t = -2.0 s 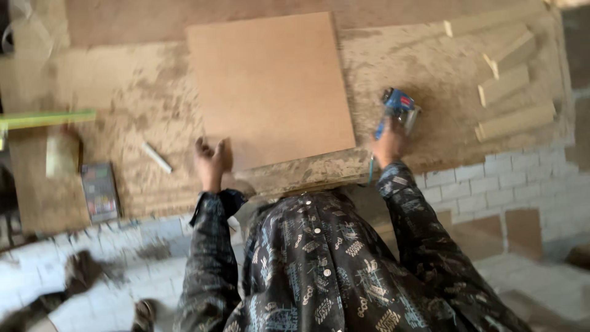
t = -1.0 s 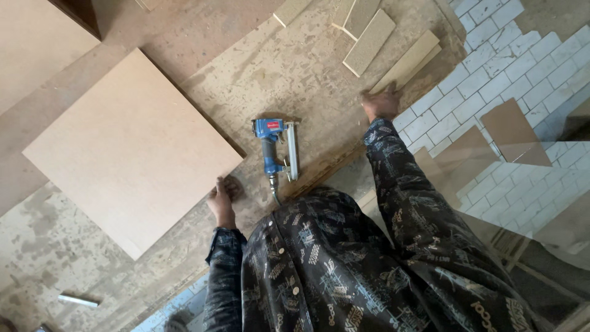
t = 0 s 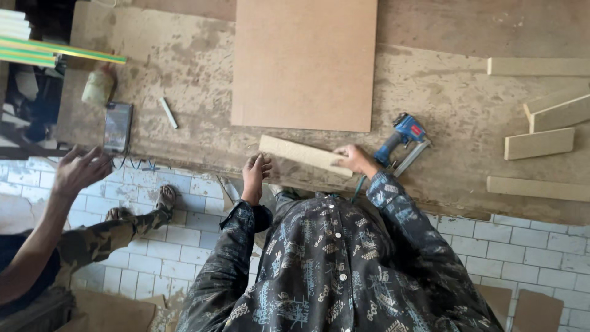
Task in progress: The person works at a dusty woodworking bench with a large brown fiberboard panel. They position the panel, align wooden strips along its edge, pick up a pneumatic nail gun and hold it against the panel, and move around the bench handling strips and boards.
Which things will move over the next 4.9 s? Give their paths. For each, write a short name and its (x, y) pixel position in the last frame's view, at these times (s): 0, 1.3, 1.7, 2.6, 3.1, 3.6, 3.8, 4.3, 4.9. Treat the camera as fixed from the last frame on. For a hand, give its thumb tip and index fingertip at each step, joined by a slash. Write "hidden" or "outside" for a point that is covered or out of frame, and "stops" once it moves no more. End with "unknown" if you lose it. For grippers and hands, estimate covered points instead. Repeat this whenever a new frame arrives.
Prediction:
brown fiberboard panel: (303, 57) (307, 84) (309, 82) (311, 81) (312, 81) (312, 82) (310, 82) (306, 81) (277, 89)
blue pneumatic nail gun: (403, 142) (403, 142) (403, 142) (418, 139) (321, 147) (334, 147) (342, 145) (439, 143) (445, 147)
left hand: (262, 152)/(265, 150) (263, 154)/(238, 134) (263, 153)/(239, 137) (296, 165)/(292, 146) (295, 165)/(292, 147) (295, 165)/(292, 147) (294, 163)/(290, 146) (244, 115)/(233, 114) (292, 170)/(294, 174)
right hand: (329, 163)/(332, 151) (353, 159)/(369, 141) (355, 153)/(369, 141) (399, 152)/(429, 146) (332, 167)/(335, 162) (345, 165)/(348, 159) (354, 165)/(359, 156) (395, 152)/(411, 146) (453, 134)/(471, 136)

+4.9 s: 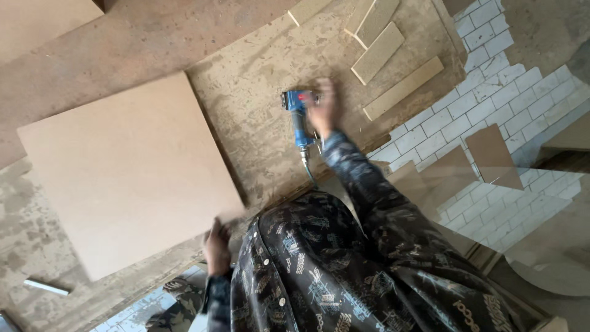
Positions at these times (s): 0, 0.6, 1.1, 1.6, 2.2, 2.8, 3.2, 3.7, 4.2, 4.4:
brown fiberboard panel: (132, 175) (146, 142) (151, 123) (151, 123) (156, 128) (164, 141) (162, 144) stops
blue pneumatic nail gun: (301, 115) (301, 115) (301, 115) (301, 115) (301, 115) (301, 115) (301, 115) (304, 108) (254, 159) (216, 188)
pale wooden strip: (403, 88) (371, 76) (220, 178) (212, 193) (211, 191) hidden hidden hidden hidden hidden
left hand: (214, 221)/(220, 221) (189, 213)/(203, 206) (134, 217)/(142, 208) (167, 231)/(143, 229) (135, 214)/(114, 214) (179, 231)/(146, 235) (175, 232)/(142, 236) (179, 230)/(140, 233) (203, 223)/(186, 213) (202, 221)/(186, 211)
right hand: (307, 93)/(321, 84) (362, 106)/(361, 96) (263, 173)/(259, 165) (252, 182)/(244, 160) (253, 160)/(247, 136) (258, 163)/(258, 149) (256, 166)/(256, 152) (299, 124)/(315, 100) (270, 170)/(268, 158) (243, 191)/(240, 182)

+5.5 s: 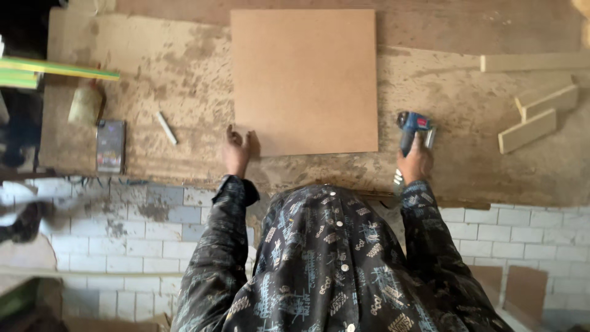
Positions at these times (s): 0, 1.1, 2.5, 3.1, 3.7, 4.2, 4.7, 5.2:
brown fiberboard panel: (305, 81) (284, 89) (284, 89) (284, 89) (284, 89) (284, 89) (291, 86) (292, 69)
bundle of wooden strips: hidden hidden (436, 175) (433, 188) (532, 169) (475, 144) (490, 145) (490, 145)
pale wooden strip: hidden hidden hidden hidden hidden hidden (434, 117) (306, 151)
left hand: (248, 132)/(230, 127) (349, 174)/(347, 169) unknown
right hand: (397, 150)/(414, 134) (428, 197)/(437, 196) (425, 182)/(428, 189) (428, 200)/(429, 205) (522, 202)/(555, 213) (497, 164)/(516, 160) (442, 160)/(472, 150) (342, 166)/(350, 139)

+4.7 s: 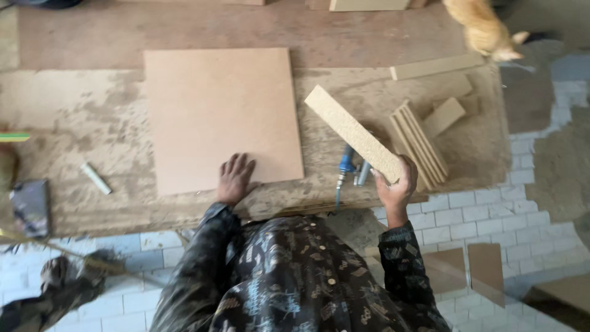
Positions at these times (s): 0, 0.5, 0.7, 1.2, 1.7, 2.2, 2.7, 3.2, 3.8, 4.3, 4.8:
brown fiberboard panel: (224, 120) (223, 103) (223, 103) (228, 122) stops
blue pneumatic nail gun: (354, 164) (354, 164) (354, 164) (354, 164) (354, 164) (354, 164) (354, 164) (354, 164) (362, 137) (256, 184) (283, 177)
pale wooden strip: (355, 134) (250, 182) (244, 188) (244, 188) (245, 190) (248, 191) hidden hidden hidden hidden hidden
left hand: (259, 182)/(252, 160) (190, 199)/(165, 191) (183, 210)/(158, 200) (201, 208)/(181, 195) (209, 206)/(186, 200) (211, 206)/(182, 200) (209, 204)/(181, 199) (208, 204)/(181, 199) (232, 202)/(207, 180) (248, 192)/(233, 172) (249, 192)/(235, 173)
right hand: (375, 169)/(396, 156) (290, 188)/(292, 161) (288, 178)/(297, 153) (300, 183)/(305, 158) (302, 174)/(309, 158) (299, 177)/(308, 160) (302, 174)/(307, 160) (300, 173)/(307, 158) (351, 154)/(372, 143) (272, 198)/(277, 189) (295, 191)/(302, 180)

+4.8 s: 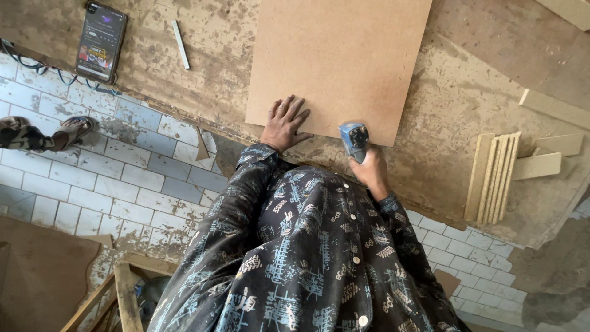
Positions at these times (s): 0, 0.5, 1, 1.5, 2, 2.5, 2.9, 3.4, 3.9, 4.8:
brown fiberboard panel: (337, 59) (337, 53) (335, 55) (403, 62) (575, 90) outside stops
blue pneumatic nail gun: (355, 141) (410, 134) (426, 150) stops
pale wooden strip: hidden hidden hidden hidden hidden hidden (497, 173) (484, 162) (429, 111) (279, 82)
left hand: (310, 136)/(307, 109) (307, 133)/(304, 105) (255, 90)/(247, 83) (299, 91)/(302, 84) (284, 110)/(281, 95) (303, 139)/(293, 123) (312, 156)/(302, 141) (337, 146)/(331, 127) (293, 110)/(287, 91) unknown
right hand: (351, 157)/(362, 150) (393, 147)/(410, 144) (343, 142)/(341, 138) (383, 116)/(380, 109) (504, 114)/(498, 110) unknown

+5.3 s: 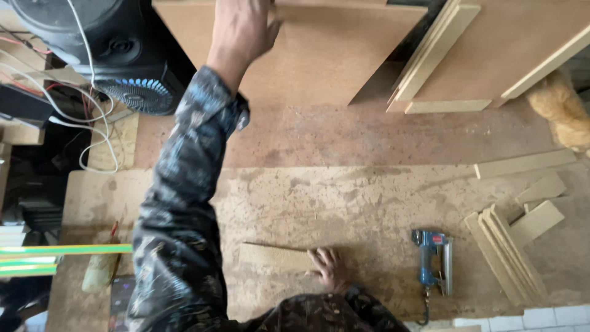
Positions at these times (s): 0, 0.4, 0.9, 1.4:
pale wooden strip: (281, 259) (306, 276) (313, 282) (312, 279)
brown fiberboard panel: hidden (300, 191) (305, 212) (307, 211)
right hand: (307, 273)/(311, 249) (331, 283)/(333, 262) (368, 284)/(386, 263) (359, 279)/(375, 265)

